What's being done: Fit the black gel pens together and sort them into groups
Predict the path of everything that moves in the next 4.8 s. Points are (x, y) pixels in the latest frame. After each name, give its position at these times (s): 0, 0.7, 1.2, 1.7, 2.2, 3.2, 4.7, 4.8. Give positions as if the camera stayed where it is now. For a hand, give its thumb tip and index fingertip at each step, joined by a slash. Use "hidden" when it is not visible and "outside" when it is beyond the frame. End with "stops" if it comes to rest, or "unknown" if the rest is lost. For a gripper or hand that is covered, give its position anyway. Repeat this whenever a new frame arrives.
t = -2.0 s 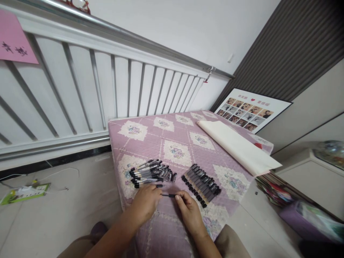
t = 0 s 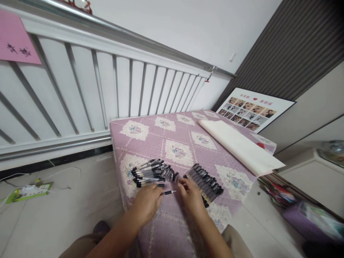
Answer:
black gel pen: (164, 193) (162, 193) (163, 194) (165, 194) (166, 193) (168, 193) (175, 196) (175, 197)
clear pen cap with black clip: hidden (175, 177) (186, 189) (181, 189) (177, 191) (178, 193) (184, 190) (185, 189)
left hand: (162, 195)/(163, 195) (160, 196)/(160, 196) (160, 195)/(161, 196) (162, 196)/(162, 196) (162, 195)/(163, 196) (161, 193)/(162, 197) (164, 203)/(167, 198) (166, 206)/(168, 202)
right hand: (179, 184)/(177, 181) (176, 183)/(172, 172) (183, 188)/(188, 181) (178, 189)/(182, 182) (175, 192)/(175, 188) (177, 193)/(175, 192) (182, 193)/(183, 181) (183, 193)/(183, 181)

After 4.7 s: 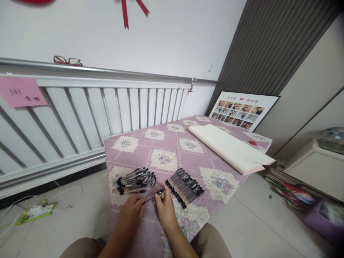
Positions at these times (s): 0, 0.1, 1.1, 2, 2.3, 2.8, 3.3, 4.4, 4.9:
black gel pen: (152, 197) (152, 198) (149, 195) (176, 176) stops
black gel pen: (133, 191) (133, 191) (133, 191) (133, 191) (133, 191) (133, 191) (133, 191) (140, 197) (141, 198)
clear pen cap with black clip: (160, 191) (160, 191) (157, 187) (185, 171) (184, 171) (184, 171) hidden hidden hidden
left hand: (142, 205)/(146, 201) (144, 208)/(148, 205) (146, 206)/(147, 204) (181, 190)/(182, 191) (181, 191)/(182, 192) (171, 194)/(173, 193) (136, 198)/(136, 190) (139, 198)/(142, 194) (142, 199)/(144, 197)
right hand: (157, 193)/(160, 183) (157, 194)/(160, 184) (163, 198)/(158, 197) (202, 179)/(196, 177) (201, 180)/(195, 176) (200, 178)/(195, 175) (176, 186)/(171, 183) (153, 190)/(148, 190) (154, 190)/(150, 193)

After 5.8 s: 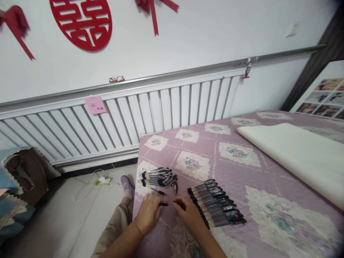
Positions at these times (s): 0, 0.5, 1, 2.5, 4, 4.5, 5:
small silver pen tip cone: (174, 203) (173, 207) (169, 207) (168, 206) (173, 204) stops
right hand: (176, 204)/(173, 202) (175, 209)/(170, 206) (172, 209)/(168, 206) (169, 207)/(167, 207) (174, 205)/(170, 204) (176, 204)/(175, 207) (176, 205)/(174, 206)

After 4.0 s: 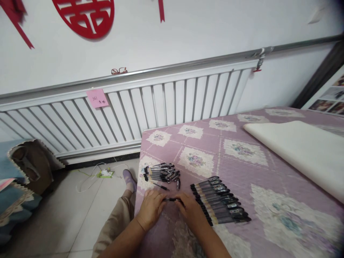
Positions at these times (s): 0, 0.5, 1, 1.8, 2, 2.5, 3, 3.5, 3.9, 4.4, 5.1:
black gel pen: (168, 199) (168, 200) (167, 200) (160, 191) (159, 190) (160, 190) (163, 192) (165, 196) (166, 197) (167, 200) (165, 201)
clear pen cap with black clip: (178, 183) (178, 183) (178, 183) (178, 183) (178, 184) (175, 191) (187, 187) (186, 192) (181, 194) (174, 199) (172, 200)
small silver pen tip cone: (176, 200) (178, 200) (178, 200) (168, 186) (168, 185) (169, 185) (172, 189) (174, 194) (175, 196) hidden hidden
left hand: (163, 202)/(166, 196) (163, 201)/(166, 199) (162, 201)/(166, 199) (158, 194)/(161, 192) (158, 194)/(161, 193) (158, 193)/(161, 191) (161, 196)/(165, 191) (163, 197)/(166, 194) (163, 199)/(166, 197) (164, 201)/(167, 199) (163, 201)/(164, 203)
right hand: (177, 201)/(173, 200) (179, 200)/(178, 203) (179, 201)/(177, 202) (180, 194)/(175, 185) (176, 192)/(173, 183) (180, 195)/(176, 194) (185, 191)/(184, 183) (184, 191)/(183, 184) (180, 195)/(178, 186) (174, 201)/(169, 194) (171, 201)/(166, 201)

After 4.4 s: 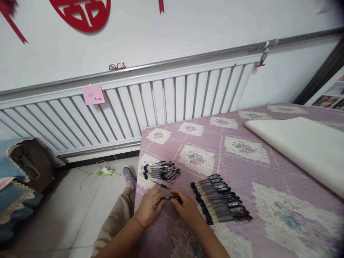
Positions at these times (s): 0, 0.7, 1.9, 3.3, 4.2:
black gel pen: (167, 199) (165, 200) (205, 183) (206, 179) (206, 179)
clear pen cap with black clip: (174, 198) (172, 199) (224, 182) (219, 177) hidden
left hand: (164, 200)/(167, 198) (163, 200)/(164, 201) (198, 196)/(200, 196) (158, 189)/(161, 184) (161, 191)/(163, 188)
right hand: (174, 200)/(169, 193) (171, 200)/(166, 200) (253, 194)/(247, 190) (200, 189)/(197, 186) (175, 188)/(171, 183)

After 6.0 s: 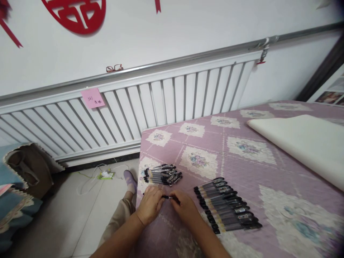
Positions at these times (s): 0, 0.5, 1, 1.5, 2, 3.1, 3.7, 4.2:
small silver pen tip cone: (170, 198) (170, 198) (170, 198) (170, 199) (169, 199) (173, 197) (173, 195) (170, 187)
left hand: (163, 198)/(165, 197) (163, 199)/(165, 197) (163, 199)/(165, 198) (163, 199)/(165, 198) (163, 200)/(165, 198) (163, 197)/(165, 194) (162, 197)/(165, 194) (160, 192)/(164, 189)
right hand: (173, 199)/(169, 198) (172, 199)/(169, 198) (171, 199)/(169, 197) (171, 199)/(169, 200) (171, 199)/(169, 199) (174, 197)/(174, 200) (174, 195)/(173, 196) (176, 192)/(172, 180)

